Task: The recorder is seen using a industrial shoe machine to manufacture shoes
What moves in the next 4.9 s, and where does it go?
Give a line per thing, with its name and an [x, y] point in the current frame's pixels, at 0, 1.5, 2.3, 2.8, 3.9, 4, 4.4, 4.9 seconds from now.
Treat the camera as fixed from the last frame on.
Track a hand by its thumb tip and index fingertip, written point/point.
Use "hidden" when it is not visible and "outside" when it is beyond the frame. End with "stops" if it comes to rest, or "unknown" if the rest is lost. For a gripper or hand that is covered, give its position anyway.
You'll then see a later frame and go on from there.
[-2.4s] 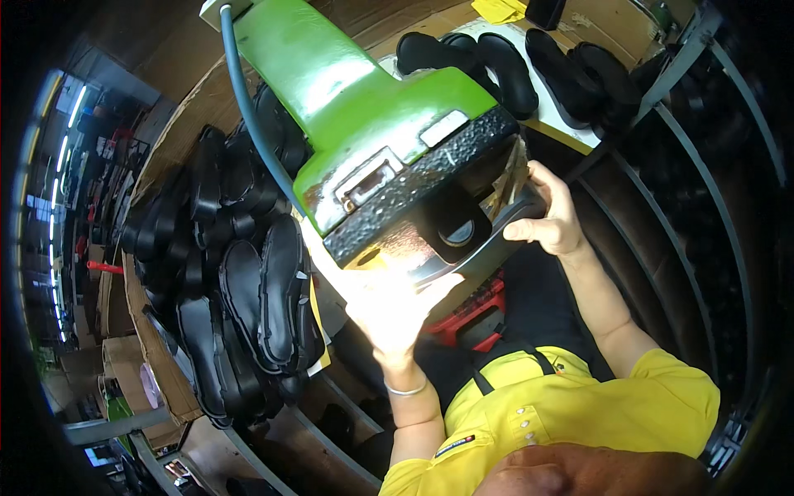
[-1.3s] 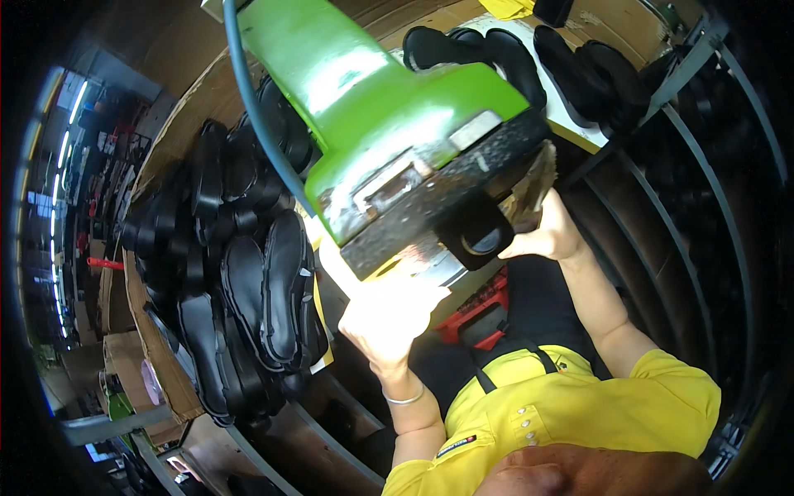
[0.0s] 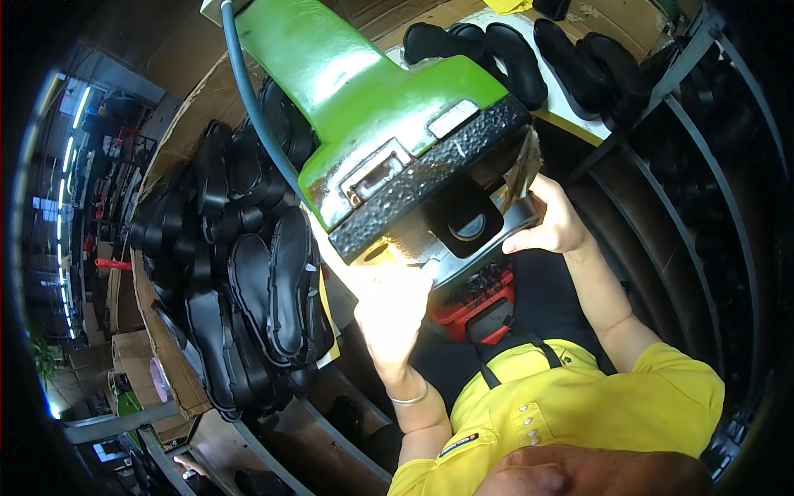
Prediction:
black shoe sole: [474, 253] [443, 274] [455, 257] [451, 264] [420, 283] [421, 281] [432, 270] [452, 272]
left hand: [426, 281]/[415, 277] [423, 301]/[386, 303] [466, 267]/[421, 264] [452, 279]/[413, 272] [455, 292]/[398, 268] [455, 289]/[395, 265] [460, 277]/[409, 257] [417, 284]/[406, 270]
right hand: [503, 251]/[502, 198] [462, 285]/[464, 232] [489, 260]/[489, 221] [480, 273]/[479, 229] [471, 283]/[468, 239] [472, 281]/[471, 234] [475, 276]/[477, 230] [469, 288]/[459, 238]

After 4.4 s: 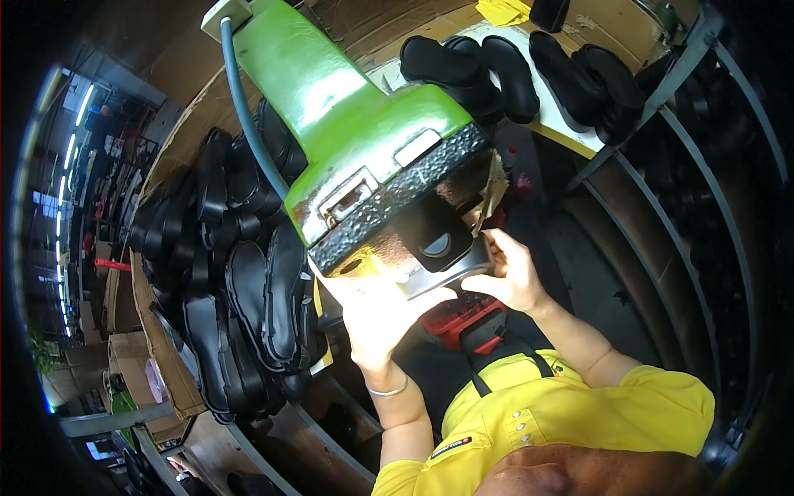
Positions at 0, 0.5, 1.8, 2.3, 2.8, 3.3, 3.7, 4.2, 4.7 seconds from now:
black shoe sole: [422, 281] [441, 284] [463, 278] [580, 127] [453, 265] [441, 279] [541, 290] [510, 71] [512, 69]
black shoe sole: [284, 295] [284, 295] [284, 295] [284, 295] [284, 295] [284, 295] [284, 295] [284, 323] [284, 323]
left hand: [449, 289]/[398, 269] [408, 296]/[396, 282] [418, 289]/[419, 287] [428, 321]/[426, 318] [467, 280]/[438, 269] [444, 301]/[414, 279] [359, 316]/[325, 317] [298, 343]/[277, 342] [290, 339]/[276, 338]
right hand: [464, 288]/[466, 243] [458, 300]/[449, 251] [492, 288]/[489, 254] [610, 187]/[605, 160] [469, 278]/[473, 232] [452, 293]/[459, 257] [544, 298]/[553, 255] [541, 113]/[528, 97] [442, 99]/[446, 63]

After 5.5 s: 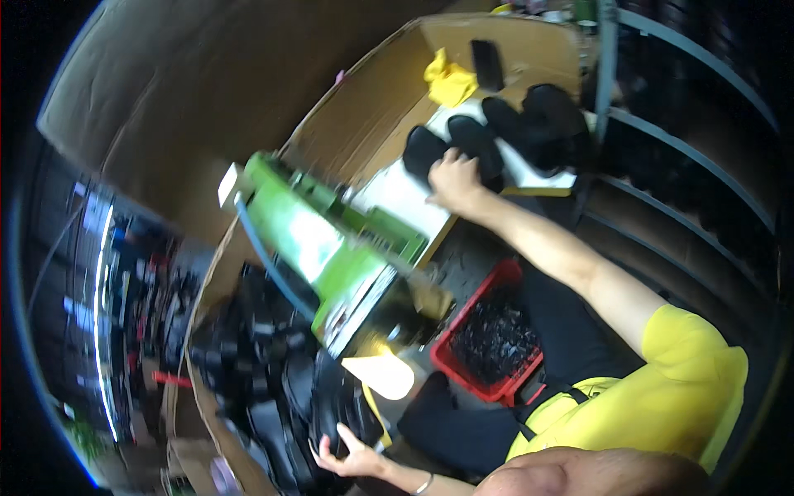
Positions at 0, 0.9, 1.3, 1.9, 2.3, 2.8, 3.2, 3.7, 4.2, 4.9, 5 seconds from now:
black shoe sole: [330, 403] [478, 335] [485, 330] [469, 316] [472, 308] [421, 350] [409, 362] [484, 289] [482, 297] [452, 331] [438, 345]
stack of black shoe soles: [431, 157] [413, 177] stops
left hand: [338, 430]/[328, 440] [496, 332]/[475, 343] [495, 349]/[458, 338] [482, 361]/[451, 357] [474, 354]/[448, 351] [425, 388]/[403, 376] [422, 410]/[407, 404] [485, 335]/[461, 332] [483, 339]/[458, 333] [448, 376]/[426, 363] [444, 386]/[419, 366]
right hand: [431, 202]/[446, 167] [522, 369]/[509, 355] [550, 300]/[547, 283] [523, 250]/[517, 213] [512, 234]/[502, 201] [503, 283]/[502, 252] [489, 307]/[487, 276] [525, 209]/[516, 178] [517, 211]/[508, 181] [507, 258]/[500, 228] [503, 273]/[500, 240]

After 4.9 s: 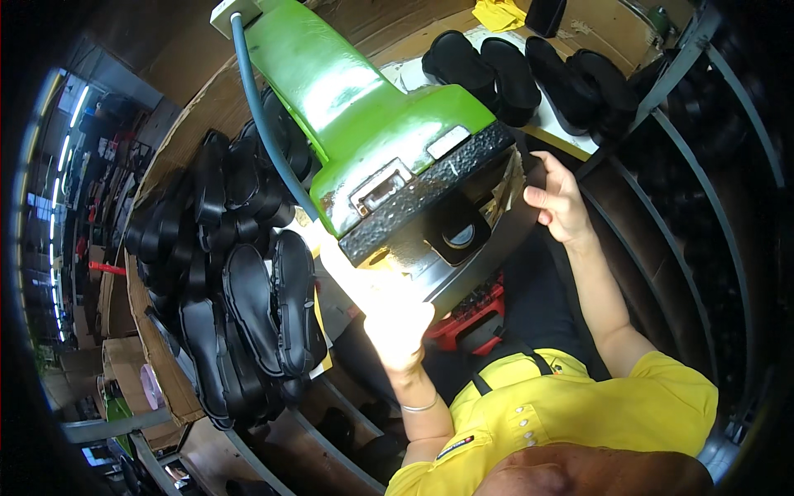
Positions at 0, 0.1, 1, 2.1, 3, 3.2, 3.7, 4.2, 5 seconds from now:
black shoe sole: [484, 254] [468, 268] [468, 258] [451, 272] [483, 279] [492, 265] [494, 243] [463, 271] [434, 283]
left hand: [423, 306]/[399, 284] [417, 317]/[392, 286] [391, 297]/[390, 291] [446, 285]/[424, 281] [463, 274]/[445, 263] [458, 274]/[439, 265] [433, 279]/[409, 282] [408, 306]/[383, 297] [420, 294]/[392, 291]
right hand: [525, 191]/[523, 158] [516, 206]/[519, 171] [514, 225]/[521, 176] [452, 276]/[460, 237] [502, 324]/[486, 299] [535, 275]/[537, 255] [545, 227]/[548, 194] [504, 251]/[510, 213] [457, 293]/[471, 231]

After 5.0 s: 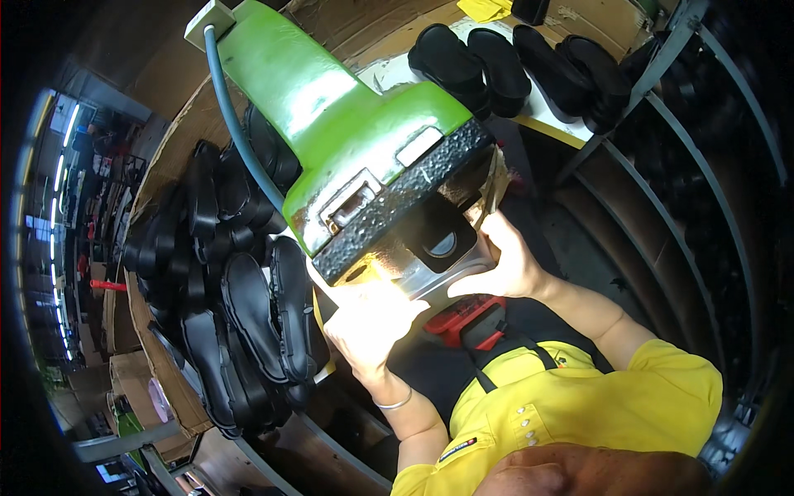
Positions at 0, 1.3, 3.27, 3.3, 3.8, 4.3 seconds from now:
black shoe sole: [428, 285] [436, 278] [382, 66] stops
black shoe sole: [293, 308] [293, 308] [459, 304] [457, 295] [485, 273] [501, 235]
left hand: [416, 296]/[387, 295] [436, 296]/[406, 296] [455, 335]/[425, 317] [464, 325]/[435, 304] [478, 277]/[442, 250] [463, 281]/[432, 269]
right hand: [453, 293]/[464, 229] [455, 295]/[462, 233] [478, 307]/[468, 284] [481, 310]/[471, 290] [510, 291]/[500, 264] [545, 188]/[547, 170]

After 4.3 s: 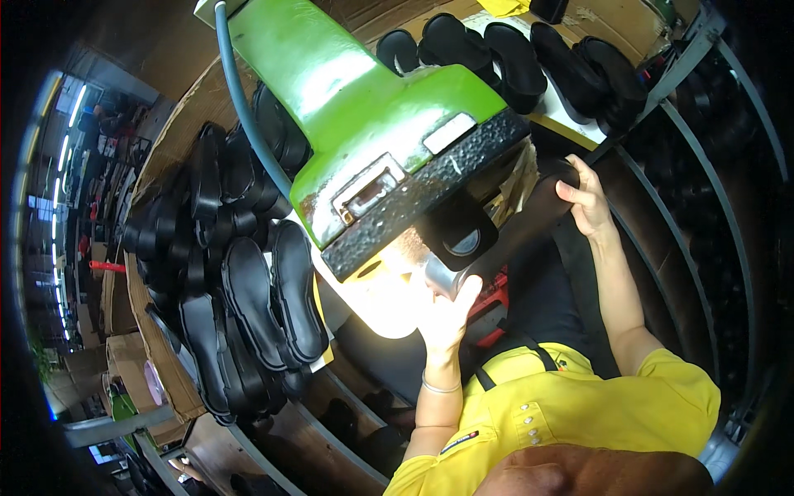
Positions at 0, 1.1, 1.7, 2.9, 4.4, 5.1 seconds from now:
black shoe sole: [511, 233] [516, 217] [507, 229] [492, 238] [500, 209] [477, 249]
left hand: [469, 277]/[438, 263] [477, 272]/[448, 257] [467, 278]/[440, 260] [440, 296]/[414, 268] [477, 270]/[435, 266] [433, 297]/[397, 286]
right hand: [557, 188]/[559, 170] [560, 153]/[558, 128] [556, 155]/[554, 128] [554, 199]/[558, 171] [557, 166]/[559, 141] [536, 200]/[536, 177]

